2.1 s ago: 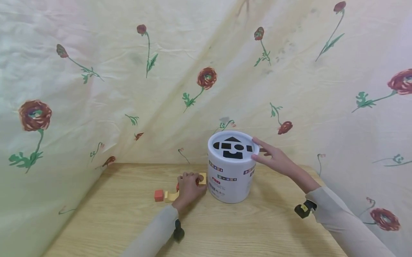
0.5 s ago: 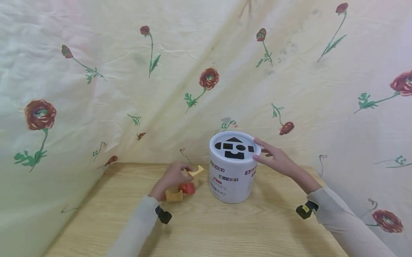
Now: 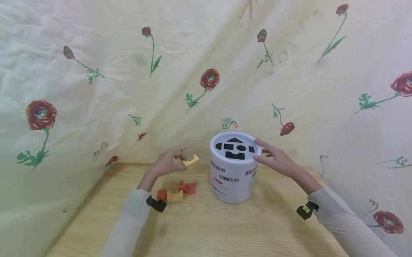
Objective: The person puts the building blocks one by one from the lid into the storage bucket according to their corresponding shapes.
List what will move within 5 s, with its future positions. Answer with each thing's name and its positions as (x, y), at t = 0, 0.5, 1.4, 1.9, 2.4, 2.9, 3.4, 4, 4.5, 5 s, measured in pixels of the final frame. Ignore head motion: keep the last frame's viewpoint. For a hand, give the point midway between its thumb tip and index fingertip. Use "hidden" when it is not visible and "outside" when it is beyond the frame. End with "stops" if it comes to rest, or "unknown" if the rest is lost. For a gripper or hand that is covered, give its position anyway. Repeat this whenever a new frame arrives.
yellow arch block: (191, 161) (195, 145) (227, 144) (234, 150) (235, 151) (237, 153) (236, 154) hidden hidden hidden
left hand: (194, 165) (198, 149) (229, 147) (235, 150) (236, 149) (238, 150) (238, 151) (236, 150) (236, 150) (227, 149)

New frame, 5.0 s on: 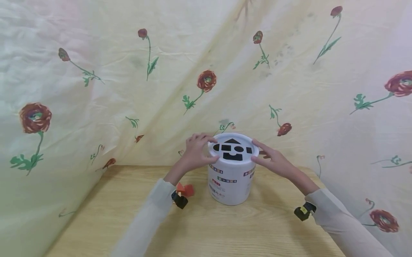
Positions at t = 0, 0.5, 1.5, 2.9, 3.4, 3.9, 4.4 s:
red triangular block: (189, 191) (189, 191) (189, 191) (191, 192) (196, 195) stops
left hand: (225, 150) (207, 156) (195, 186) (199, 194) (203, 197) stops

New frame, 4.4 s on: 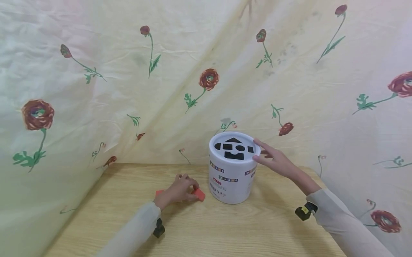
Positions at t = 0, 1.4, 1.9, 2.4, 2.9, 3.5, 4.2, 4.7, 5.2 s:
red triangular block: (200, 194) (202, 155) (216, 143) (226, 140) (234, 138) (236, 140) stops
left hand: (205, 194) (209, 153) (222, 141) (231, 137) (239, 135) (241, 137) stops

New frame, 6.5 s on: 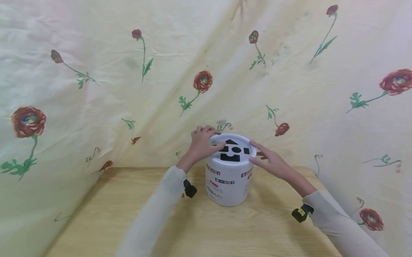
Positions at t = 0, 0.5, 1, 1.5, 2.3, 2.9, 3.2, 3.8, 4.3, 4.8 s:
left hand: (229, 138) (210, 146) (196, 171) (189, 188) (188, 192) (191, 191) (191, 191) (189, 193) stops

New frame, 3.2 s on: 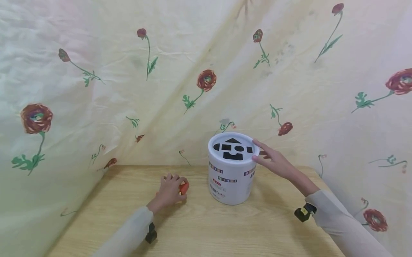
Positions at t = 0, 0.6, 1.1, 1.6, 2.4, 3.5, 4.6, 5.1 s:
red triangular block: (184, 188) (185, 188) (187, 191) (188, 191) (189, 187) (194, 152) (223, 137) (231, 136)
left hand: (194, 189) (192, 191) (193, 193) (194, 193) (194, 188) (199, 153) (228, 138) (236, 137)

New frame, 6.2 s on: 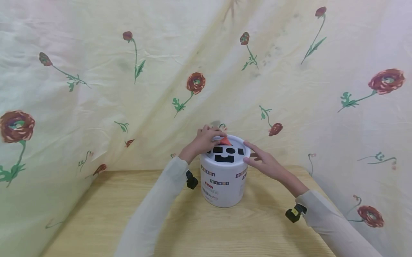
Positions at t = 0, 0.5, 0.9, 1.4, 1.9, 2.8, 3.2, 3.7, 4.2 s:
left hand: (230, 139) (230, 140) (230, 140) (230, 139) (230, 140) (229, 139) (230, 138) (225, 139) (208, 144)

